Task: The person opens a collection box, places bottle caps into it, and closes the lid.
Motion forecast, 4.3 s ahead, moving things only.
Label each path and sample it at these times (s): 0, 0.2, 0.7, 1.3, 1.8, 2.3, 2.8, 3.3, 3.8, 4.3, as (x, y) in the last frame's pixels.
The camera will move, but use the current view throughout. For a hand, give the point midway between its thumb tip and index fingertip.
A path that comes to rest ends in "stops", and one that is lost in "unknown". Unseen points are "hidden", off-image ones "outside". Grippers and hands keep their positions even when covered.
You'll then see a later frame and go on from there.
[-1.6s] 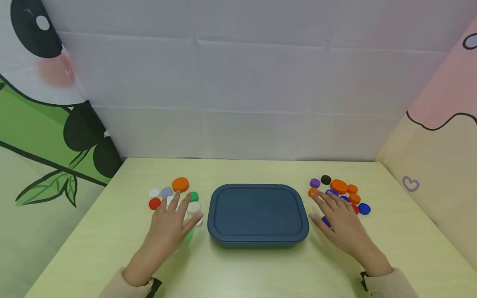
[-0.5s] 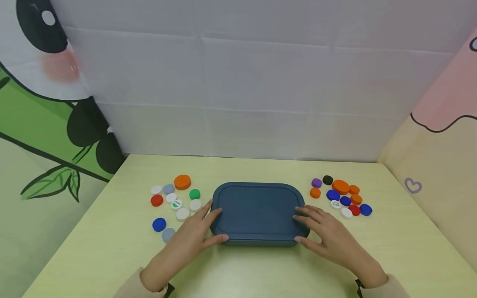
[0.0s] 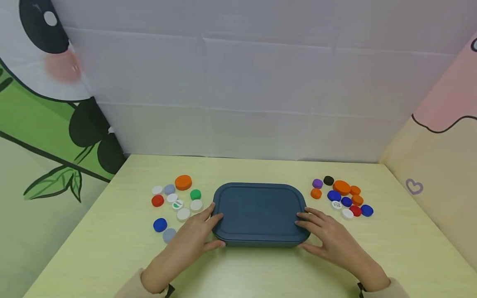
dark blue box lid: (260, 212) (260, 212) (260, 212) (262, 204) (263, 196) (263, 188) (262, 176) (263, 169) (262, 165) (260, 166)
left hand: (218, 229) (217, 229) (217, 228) (217, 216) (215, 202) (213, 189) (213, 180) (215, 172) (216, 166) (216, 167)
right hand: (290, 234) (291, 234) (293, 232) (296, 214) (301, 203) (300, 190) (298, 177) (295, 162) (290, 153) (285, 152)

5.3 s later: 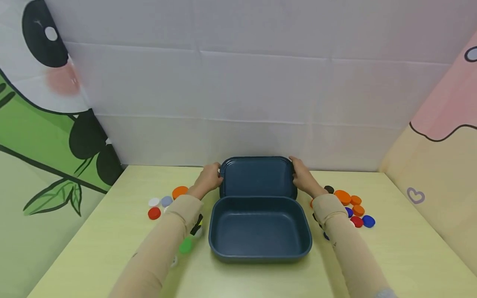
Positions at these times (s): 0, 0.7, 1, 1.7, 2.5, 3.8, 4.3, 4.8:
dark blue box lid: (258, 177) (257, 182) (257, 185) stops
left hand: (215, 172) (217, 181) (217, 184) (219, 183) (223, 177) (218, 205) stops
right hand: (286, 165) (283, 175) (282, 179) (281, 179) (288, 179) (308, 198) (310, 201) (308, 202)

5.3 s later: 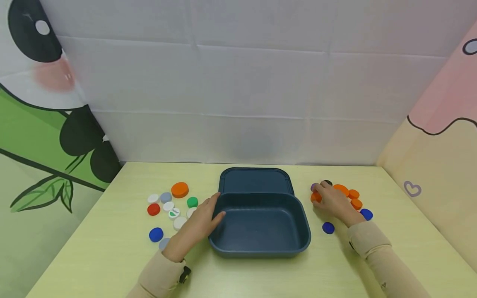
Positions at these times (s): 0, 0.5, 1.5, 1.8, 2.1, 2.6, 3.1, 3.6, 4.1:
small orange bottle cap: (316, 196) (311, 190) (273, 212) (272, 219) stops
right hand: (306, 196) (302, 191) (264, 214) (264, 219) (265, 223) (265, 221) (274, 209) (301, 209) (315, 225)

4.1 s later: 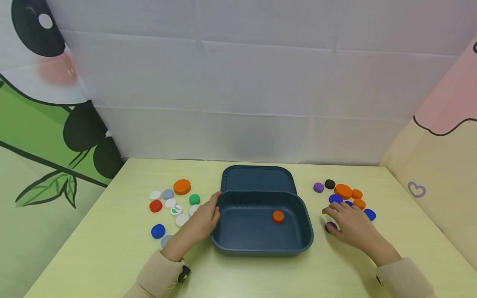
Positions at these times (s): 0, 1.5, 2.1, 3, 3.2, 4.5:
dark blue bottle cap: (330, 227) (328, 218) (317, 203) (287, 219) (283, 224) (283, 231)
right hand: (317, 219) (319, 219) (308, 204) (279, 218) (274, 224) (275, 220)

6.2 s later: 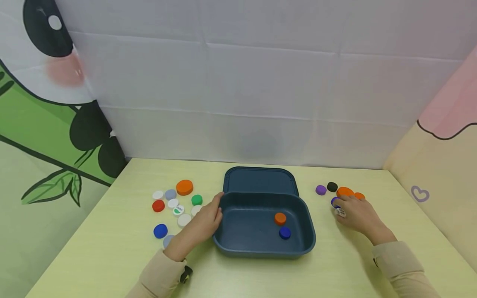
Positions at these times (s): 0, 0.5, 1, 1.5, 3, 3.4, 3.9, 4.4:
white bottle cap with dark print: (340, 212) (340, 212) (335, 205) (312, 198) (272, 226) stops
right hand: (328, 211) (329, 213) (324, 205) (304, 200) (263, 226) (264, 223) (276, 211) (303, 201)

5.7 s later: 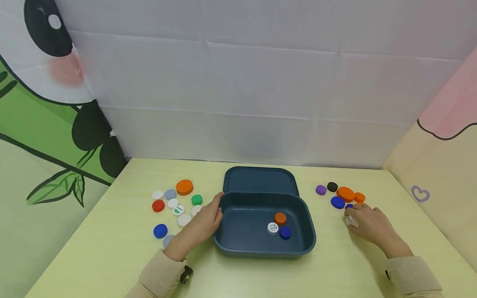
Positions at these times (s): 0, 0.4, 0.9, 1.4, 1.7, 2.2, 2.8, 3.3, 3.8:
plain white bottle cap: (351, 220) (350, 219) (332, 210) (304, 210) (288, 222) (281, 230) stops
right hand: (339, 222) (338, 218) (323, 210) (294, 210) (278, 222) (272, 231) (273, 224) (289, 206) (313, 198)

